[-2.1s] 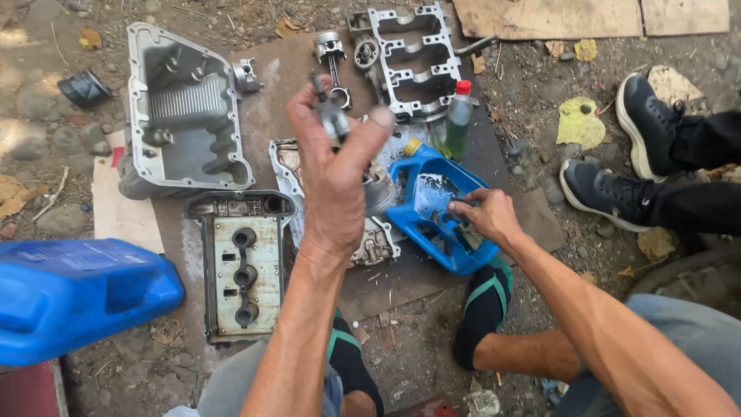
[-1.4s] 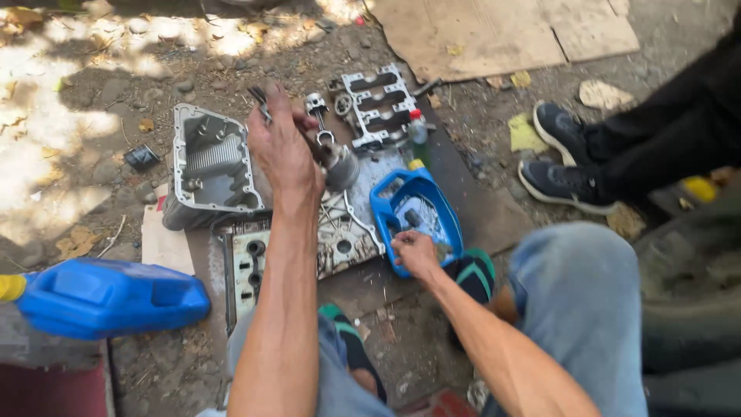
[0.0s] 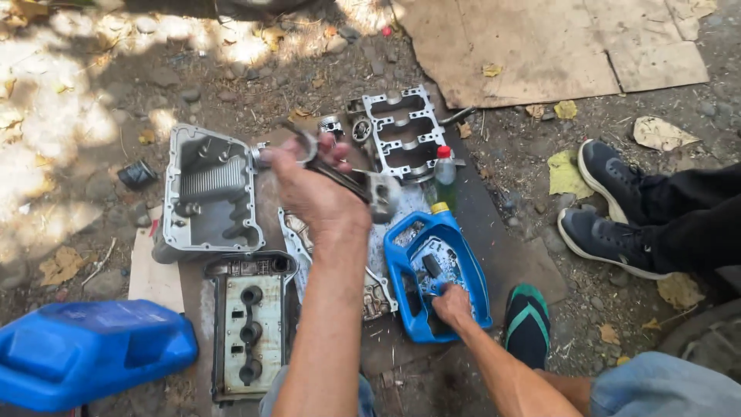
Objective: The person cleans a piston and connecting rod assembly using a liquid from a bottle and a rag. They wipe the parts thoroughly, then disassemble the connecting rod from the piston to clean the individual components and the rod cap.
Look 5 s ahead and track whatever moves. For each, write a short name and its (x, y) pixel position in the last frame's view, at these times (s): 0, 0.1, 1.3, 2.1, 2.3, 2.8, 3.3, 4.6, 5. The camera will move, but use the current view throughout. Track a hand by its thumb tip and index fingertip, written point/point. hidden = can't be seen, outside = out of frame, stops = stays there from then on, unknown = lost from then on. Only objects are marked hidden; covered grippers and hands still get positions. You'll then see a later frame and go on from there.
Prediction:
metal piston with connecting rod: (353, 182) (327, 180) (351, 189) (374, 199) (378, 202) (385, 204) (401, 216) (441, 277) (437, 275)
clear plastic bottle with red cap: (445, 178) (445, 178) (445, 178) (445, 178) (445, 178) (445, 178) (458, 167) (503, 257) (499, 270)
dirty olive-green scouring rag: (439, 321) (438, 313) (449, 317) (457, 308) (453, 312) (451, 288) (452, 303) stops
left hand: (260, 151)/(300, 136) (228, 152)/(262, 139) (269, 142)/(308, 132) (318, 140)/(344, 137) (333, 143)/(343, 150) (341, 143)/(364, 137) (348, 148)/(382, 158) (424, 230)/(433, 242) (397, 211)/(419, 231)
right hand: (439, 298)/(437, 292) (448, 297)/(445, 293) (458, 307)/(456, 302) (468, 303)/(468, 291) (457, 311)/(455, 311) (443, 289)/(459, 296) (447, 183)/(466, 165) (495, 266)/(507, 254) (501, 271)/(510, 262)

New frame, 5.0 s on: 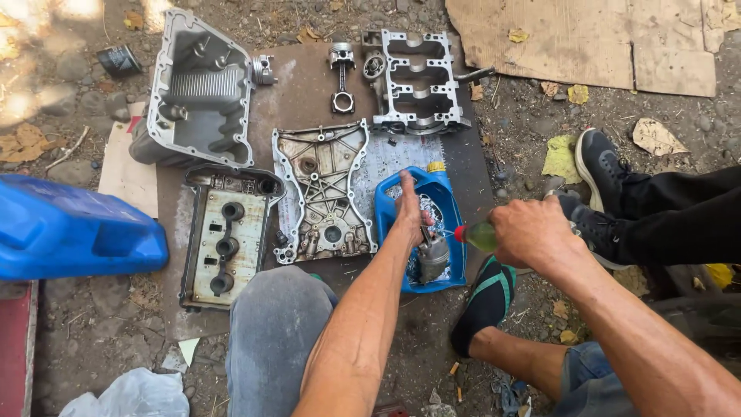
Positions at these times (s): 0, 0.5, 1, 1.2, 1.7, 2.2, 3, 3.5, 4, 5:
metal piston with connecting rod: (431, 241) (430, 222) (447, 206) (446, 204) (448, 222) (440, 223) (451, 224) (459, 224) (450, 223) (459, 223)
clear plastic bottle with red cap: (509, 235) (536, 232) (575, 239) (579, 244) (581, 234) (579, 236) (584, 233) (574, 231) (574, 232) (592, 216)
left hand: (402, 169)/(419, 196) (429, 195)/(431, 205) (456, 204)/(456, 204) (457, 202)/(453, 202) (450, 194)/(452, 200) (458, 204)/(452, 204) (454, 225)/(460, 212) (470, 220)/(471, 210) (448, 195)/(460, 205) (461, 191)/(479, 206)
right hand: (503, 241)/(512, 235) (524, 233)/(525, 226) (519, 237)/(520, 233) (519, 235)/(518, 232) (525, 232)/(525, 229) (525, 233)/(521, 228) (515, 220)/(526, 220) (508, 221)/(522, 219) (511, 223)/(520, 222) (579, 226)/(545, 203)

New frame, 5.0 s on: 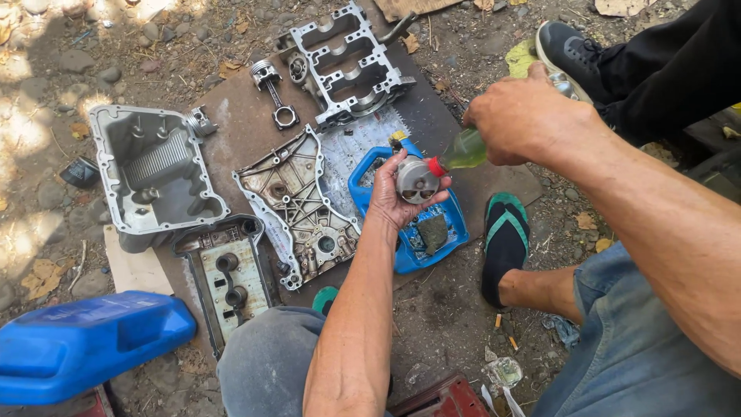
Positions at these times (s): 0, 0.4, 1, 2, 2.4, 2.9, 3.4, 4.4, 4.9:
metal piston with connecting rod: (415, 181) (408, 176) (390, 169) (442, 220) (442, 223) (443, 228) (374, 214) (374, 207) (396, 201)
clear plastic bottle with red cap: (492, 133) (497, 139) (456, 151) (392, 116) (382, 119) (372, 115) stops
left hand: (402, 149)/(429, 157) (417, 156)/(422, 156) (365, 131)/(382, 153) (421, 208)/(439, 206) (423, 207)/(441, 208) (434, 209)/(453, 214) (358, 198)/(381, 192) (349, 189)/(377, 179) (377, 186)/(387, 187)
right hand: (513, 143)/(477, 132) (491, 154)/(499, 141) (472, 165)/(458, 139) (393, 132)/(399, 114) (379, 138)/(396, 123) (414, 154)/(419, 159) (408, 211)/(411, 199) (402, 202)/(406, 206) (441, 197)/(450, 190)

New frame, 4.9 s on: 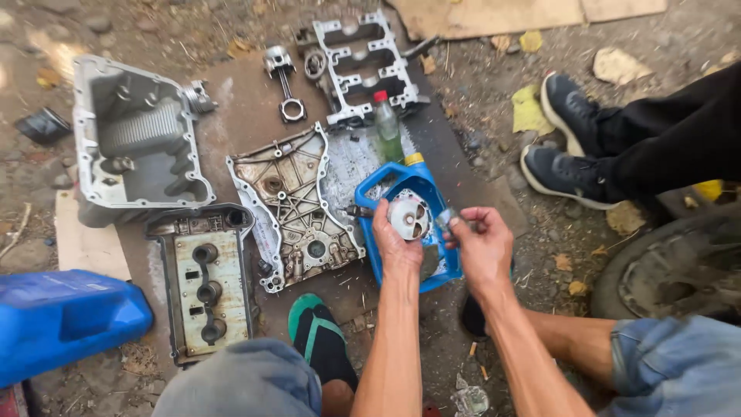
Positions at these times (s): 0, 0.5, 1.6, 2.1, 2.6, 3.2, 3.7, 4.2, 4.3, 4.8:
metal piston with connecting rod: (403, 218) (407, 228) (406, 219) (404, 222) (401, 226) (418, 224) (408, 220) (403, 225) stops
small dark scrubbing pad: (447, 220) (425, 237) (434, 200) (420, 229) (414, 241) (442, 223) (420, 240) hidden hidden hidden
left hand: (385, 199)/(395, 202) (400, 207)/(411, 206) (396, 201)/(400, 205) (389, 209)/(403, 201) (391, 207)/(401, 204) (410, 204)/(421, 209) (392, 202)/(404, 209) (406, 203)/(409, 206) (403, 208)/(408, 209) (400, 209)/(403, 212)
right hand: (455, 221)/(462, 216) (422, 233)/(426, 237) (438, 197)/(439, 201) (422, 228)/(425, 231) (415, 235)/(415, 238) (444, 219)/(442, 211) (420, 238)/(420, 233) (413, 224)/(419, 236) (417, 218)/(419, 221) (413, 239)/(416, 247)

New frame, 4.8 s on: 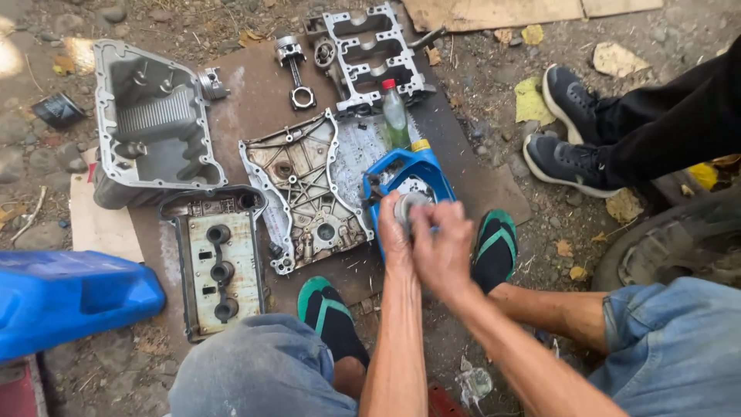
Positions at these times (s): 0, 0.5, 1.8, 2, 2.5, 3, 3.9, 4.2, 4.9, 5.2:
metal piston with connecting rod: (405, 206) (402, 213) (387, 201) (382, 195) (411, 198) (429, 216) (420, 194) (429, 195) stops
clear plastic bottle with red cap: (395, 115) (395, 115) (389, 112) (388, 109) (492, 174) (548, 219) (551, 205) (561, 203) stops
left hand: (400, 189)/(403, 193) (382, 193)/(398, 190) (400, 198)/(374, 177) (398, 199)/(377, 176) (401, 178)/(403, 178) (417, 202)/(424, 198) (427, 208)/(416, 174) (427, 215)/(423, 180) (426, 215)/(423, 171) (429, 217)/(431, 170)
right hand: (413, 212)/(416, 220) (443, 192)/(442, 190) (379, 133)/(404, 119) (384, 132)/(399, 117) (514, 182)/(492, 146) (541, 219)/(546, 212) (535, 204)/(543, 200) (538, 202)/(546, 195) (538, 210)/(547, 204) (537, 208)/(547, 208)

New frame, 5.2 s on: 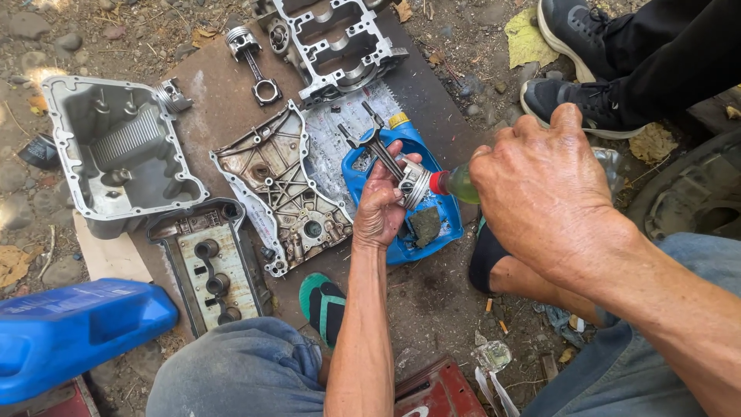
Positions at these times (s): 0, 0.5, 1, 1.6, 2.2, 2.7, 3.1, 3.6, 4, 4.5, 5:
metal piston with connecting rod: (399, 174) (391, 174) (360, 173) (362, 170) (358, 179) (352, 183) (381, 173) (388, 150) (350, 126) (377, 161) (384, 198)
clear plastic bottle with red cap: (509, 181) (468, 162) (395, 77) (373, 86) (365, 93) stops
curved metal rod cap: hidden hidden hidden hidden hidden hidden hidden hidden (435, 200) (395, 134) (392, 121)
left hand: (398, 195)/(398, 144) (374, 155)/(384, 147) (350, 160)/(360, 159) (346, 157)/(345, 143) (336, 159)/(327, 147) (338, 167)/(331, 158) (384, 162)/(374, 144) (399, 140)/(389, 117) (324, 114)/(348, 118) (376, 144)/(385, 154) (378, 148)/(385, 159)
right hand: (498, 179)/(510, 177) (483, 187)/(472, 148) (374, 103)/(388, 70) (373, 106)/(385, 92) (430, 233)/(430, 225) (393, 190)/(403, 181) (397, 220)/(398, 202) (389, 225)/(394, 210) (444, 211)/(446, 200) (418, 142)/(410, 149) (409, 138)/(398, 136)

